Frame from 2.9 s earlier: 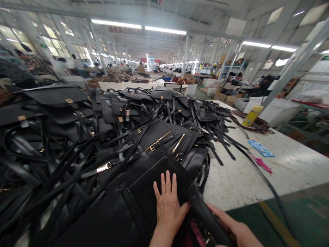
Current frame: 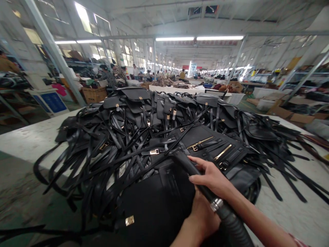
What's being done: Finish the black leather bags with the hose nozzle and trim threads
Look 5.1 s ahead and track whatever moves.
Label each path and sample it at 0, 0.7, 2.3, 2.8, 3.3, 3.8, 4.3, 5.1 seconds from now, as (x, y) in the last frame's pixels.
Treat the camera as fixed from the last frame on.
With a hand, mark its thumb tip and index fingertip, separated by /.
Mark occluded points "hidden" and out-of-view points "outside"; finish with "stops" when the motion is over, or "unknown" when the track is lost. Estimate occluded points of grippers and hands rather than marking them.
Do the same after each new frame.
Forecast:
black leather bag: hidden (183, 199) (176, 185) (175, 189) (173, 178) stops
black hose nozzle: (193, 172) (190, 187) outside (220, 215) (222, 234) (215, 227) (208, 215) (207, 218)
right hand: (190, 179)/(185, 158) (191, 200)/(185, 175) outside/(205, 239) (231, 246)/(216, 205) outside/(222, 225) outside/(212, 217) (216, 239)/(203, 201) outside/(206, 208)

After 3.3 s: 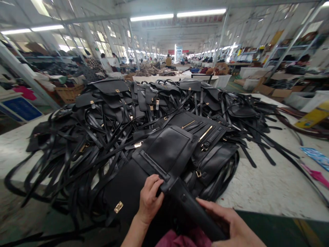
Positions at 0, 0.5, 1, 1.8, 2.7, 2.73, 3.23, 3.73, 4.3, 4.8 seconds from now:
black leather bag: (154, 168) (151, 167) (152, 168) (151, 169) (150, 164) (150, 165) (150, 168) (148, 166) (152, 164) (159, 163)
black hose nozzle: (195, 209) (190, 205) (185, 196) (181, 199) (185, 190) (183, 190) (203, 155) (201, 152) (180, 134) (234, 149)
left hand: (161, 189)/(164, 183) (161, 190)/(159, 181) (161, 189)/(158, 180) (162, 177)/(166, 178) (160, 183)/(162, 187) (160, 183)/(162, 188) (160, 185)/(167, 183) (158, 187)/(166, 183) (161, 187)/(165, 190) unknown
right hand: outside/(196, 202) (205, 237)/(188, 196) (190, 215)/(182, 184) (193, 230)/(181, 190) (205, 214)/(184, 185) (205, 213)/(184, 184) (199, 160)/(199, 144) (199, 156)/(197, 143) (176, 135)/(178, 126) (234, 158)/(235, 139)

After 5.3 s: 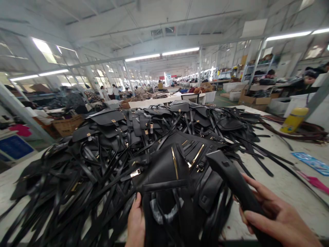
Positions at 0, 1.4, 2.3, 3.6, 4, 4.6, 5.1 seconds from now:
black leather bag: (164, 192) (163, 197) (154, 216) hidden hidden outside outside
black hose nozzle: (234, 182) (156, 207) (205, 197) (241, 197) (262, 210) (294, 234) outside
left hand: (143, 191)/(145, 185) (128, 216)/(141, 201) (113, 231)/(123, 207) unknown
right hand: (242, 210)/(239, 178) (158, 229)/(152, 195) (216, 225)/(206, 190) (255, 220)/(249, 193) (268, 231)/(268, 211) outside/(297, 231) outside/(328, 242)

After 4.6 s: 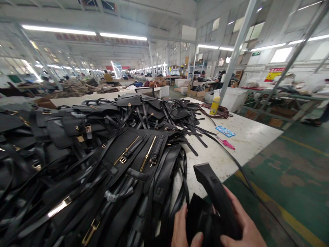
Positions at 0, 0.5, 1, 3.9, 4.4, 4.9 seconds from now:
black leather bag: (203, 223) (214, 228) (188, 222) hidden hidden (201, 242)
black hose nozzle: (217, 193) (232, 189) (213, 185) hidden (216, 208) (216, 208)
thread snips with pink ribbon: (226, 143) (226, 143) (226, 143) hidden (208, 153) (210, 235)
left hand: (197, 232)/(185, 204) (199, 227)/(203, 207) (168, 218)/(171, 205) unknown
right hand: (221, 235)/(219, 189) (248, 239)/(232, 188) (215, 212)/(218, 183) (189, 103)/(188, 105) (209, 158)/(202, 157) (213, 243)/(207, 239)

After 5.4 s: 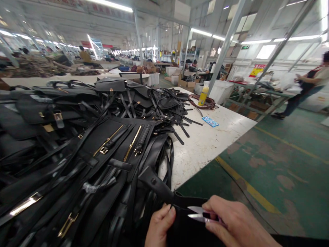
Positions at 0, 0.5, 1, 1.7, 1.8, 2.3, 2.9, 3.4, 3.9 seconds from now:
black leather bag: (190, 226) (208, 231) (212, 237) outside outside outside outside outside outside
thread snips with pink ribbon: (203, 215) (213, 212) (213, 216) (227, 226) (227, 227) (227, 234) (227, 241) (227, 231) (228, 231)
left hand: (176, 207)/(182, 201) (188, 202)/(196, 199) (191, 212)/(196, 208) (205, 220)/(209, 213) (206, 222)/(211, 214) (206, 226)/(214, 219) (204, 230)/(213, 225) (201, 226)/(208, 220) (199, 220)/(206, 211)
right hand: (211, 223)/(206, 222) (218, 217)/(216, 218) (222, 223)/(216, 220) (237, 234)/(234, 235) (238, 237)/(234, 237) (240, 243)/(236, 243) outside (238, 239)/(233, 238) (241, 244)/(236, 243)

